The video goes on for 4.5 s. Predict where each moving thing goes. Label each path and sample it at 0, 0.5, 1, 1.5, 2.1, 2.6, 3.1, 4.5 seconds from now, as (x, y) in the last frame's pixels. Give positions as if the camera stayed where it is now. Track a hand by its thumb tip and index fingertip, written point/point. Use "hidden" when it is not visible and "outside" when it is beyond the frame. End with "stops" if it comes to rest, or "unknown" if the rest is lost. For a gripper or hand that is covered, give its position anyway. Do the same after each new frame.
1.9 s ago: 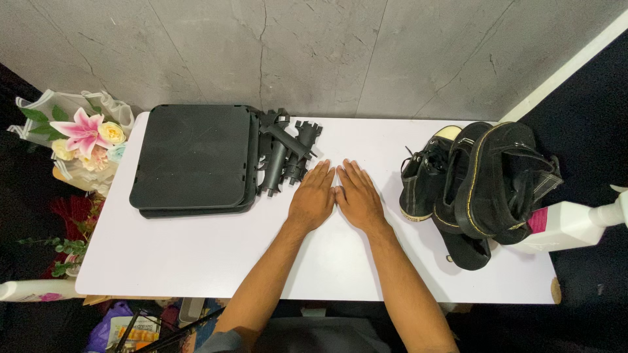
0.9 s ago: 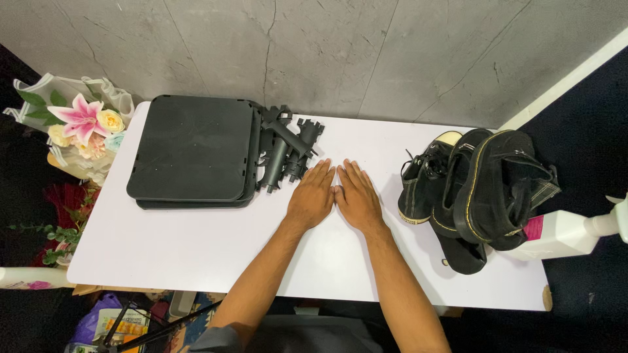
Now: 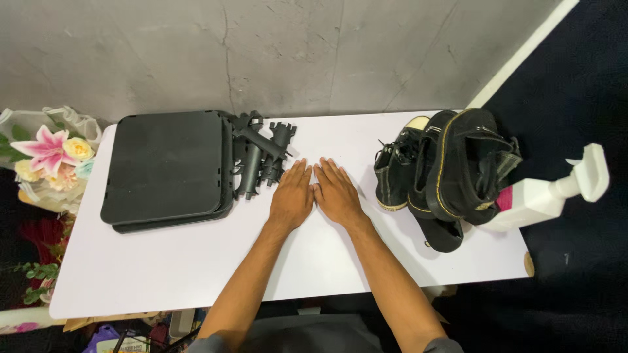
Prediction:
black shoe with yellow stitching: (468, 165) (468, 165) (468, 165) (463, 164) (450, 151) (451, 158) (450, 157) (456, 155)
light green cloth: hidden hidden hidden (587, 152) (587, 152) (493, 137) (495, 138) (306, 137)
left hand: (311, 186)/(308, 166) (381, 181)/(396, 145) (482, 184)/(481, 146) (482, 194)/(479, 146) (476, 187)/(461, 139) (471, 190)/(461, 143) (470, 188)/(455, 144) (287, 140)/(287, 132)
right hand: (317, 186)/(317, 167) (395, 185)/(403, 153) (497, 177)/(531, 158) (473, 189)/(485, 185) (489, 182)/(479, 171) (479, 163)/(475, 158) (489, 149)/(490, 139) (325, 126)/(318, 115)

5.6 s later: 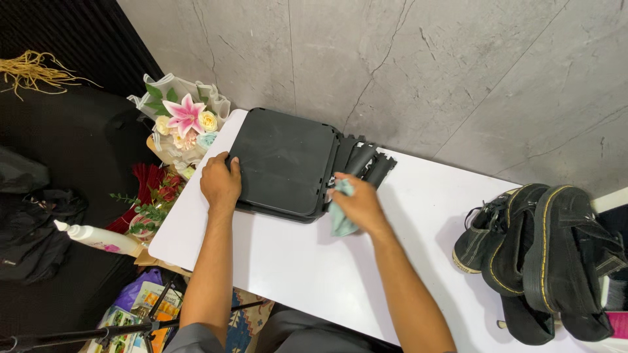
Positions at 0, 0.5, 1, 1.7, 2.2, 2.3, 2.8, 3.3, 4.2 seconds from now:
light green cloth: (341, 208) (356, 209) (433, 260) (436, 266) (456, 242) (457, 242) (447, 244) (440, 271) (416, 192)
black square plastic panel: (282, 163) (303, 150) (389, 213) (386, 257) (418, 205) (420, 203) (401, 213) (395, 243) (408, 228)
left hand: (236, 159)/(225, 154) (251, 152)/(242, 143) (346, 214)/(343, 192) (335, 222)/(331, 205) (375, 206)/(390, 186) (388, 212)/(402, 186) (362, 208)/(372, 177) (348, 208)/(355, 190) (373, 235)/(371, 205)
right hand: (329, 190)/(334, 173) (350, 188)/(362, 169) (427, 232)/(438, 228) (435, 234)/(440, 219) (469, 211)/(469, 193) (469, 212)/(468, 193) (460, 212)/(461, 194) (452, 237)/(462, 221) (415, 209)/(426, 180)

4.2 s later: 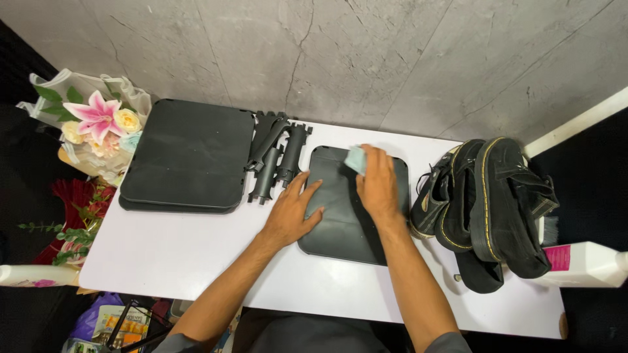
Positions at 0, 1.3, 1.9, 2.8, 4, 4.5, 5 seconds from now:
light green cloth: (357, 160) (326, 179) (338, 156) (332, 154) (318, 172) (361, 178) (357, 160)
left hand: (322, 211)/(316, 181) (312, 202)/(309, 180) stops
right hand: (360, 177)/(365, 146) (336, 196)/(332, 174) (343, 176)/(342, 150) (336, 170)/(335, 147) (323, 191)/(321, 168) (364, 197)/(366, 175) (360, 181)/(363, 157)

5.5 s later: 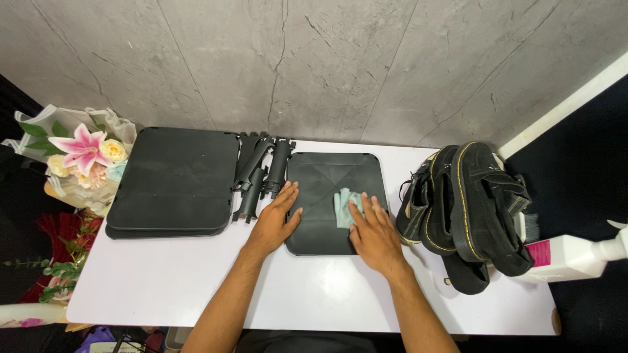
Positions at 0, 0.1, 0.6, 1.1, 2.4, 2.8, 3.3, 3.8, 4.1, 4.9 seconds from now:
light green cloth: (346, 207) (349, 194) (330, 185) (345, 210) (323, 169) (325, 207) (326, 171) (344, 192) (322, 168) (325, 186)
black square plastic panel: (337, 203) (337, 203) (337, 203) (337, 203) (337, 203) (337, 203) (337, 203) (337, 203) (337, 203) (343, 186)
left hand: (300, 211)/(296, 190) (300, 212)/(296, 190) (302, 212)/(297, 190) (302, 211)/(298, 191) (303, 209)/(300, 188) (301, 211)/(299, 189) (301, 211)/(299, 190) (301, 210)/(298, 190) (299, 210)/(299, 190) (300, 189)/(305, 173)
right hand: (352, 227)/(352, 201) (354, 214)/(355, 189) (337, 205)/(335, 182) (350, 228)/(351, 204) (326, 187)/(327, 163) (334, 226)/(330, 201) (330, 191)/(330, 166) (353, 214)/(349, 188) (329, 187)/(326, 164) (336, 203)/(329, 181)

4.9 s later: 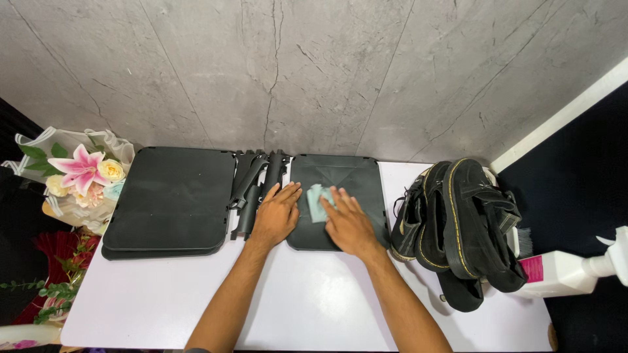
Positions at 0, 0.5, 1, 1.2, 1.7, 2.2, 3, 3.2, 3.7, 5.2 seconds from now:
light green cloth: (319, 202) (309, 209) (336, 177) (306, 198) (346, 191) (312, 221) (317, 226) (356, 200) (309, 221) (341, 201)
left hand: (295, 206)/(299, 189) (291, 208)/(296, 192) (291, 207)/(295, 192) (291, 207)/(294, 192) (291, 207)/(296, 192) (290, 205)/(294, 190) (290, 206)/(295, 189) (290, 206)/(296, 190) (292, 207)/(295, 191) (308, 216)/(295, 194)
right hand: (330, 219)/(323, 196) (324, 225)/(314, 206) (340, 195)/(340, 172) (319, 216)/(311, 194) (351, 212)/(352, 189) (326, 239)/(317, 219) (331, 242)/(318, 220) (359, 219)/(358, 195) (315, 235)/(312, 220) (347, 216)/(344, 199)

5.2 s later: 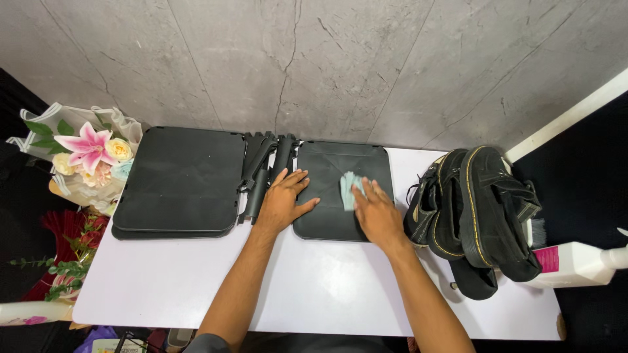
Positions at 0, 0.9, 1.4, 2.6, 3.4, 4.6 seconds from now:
light green cloth: (350, 189) (315, 161) (333, 181) (328, 266) (341, 268) (341, 268)
black plastic connector tube: (256, 162) (256, 162) (256, 162) (262, 154) (278, 156) (398, 126)
left hand: (318, 203)/(305, 181) (317, 204)/(306, 181) (318, 203)/(306, 182) (275, 173)/(270, 163) (277, 173)/(266, 156) (315, 202)/(310, 191)
right hand: (358, 204)/(354, 187) (326, 173)/(319, 156) (341, 197)/(338, 177) (332, 267)/(328, 251) (339, 226)/(335, 215) (394, 133)/(403, 131)

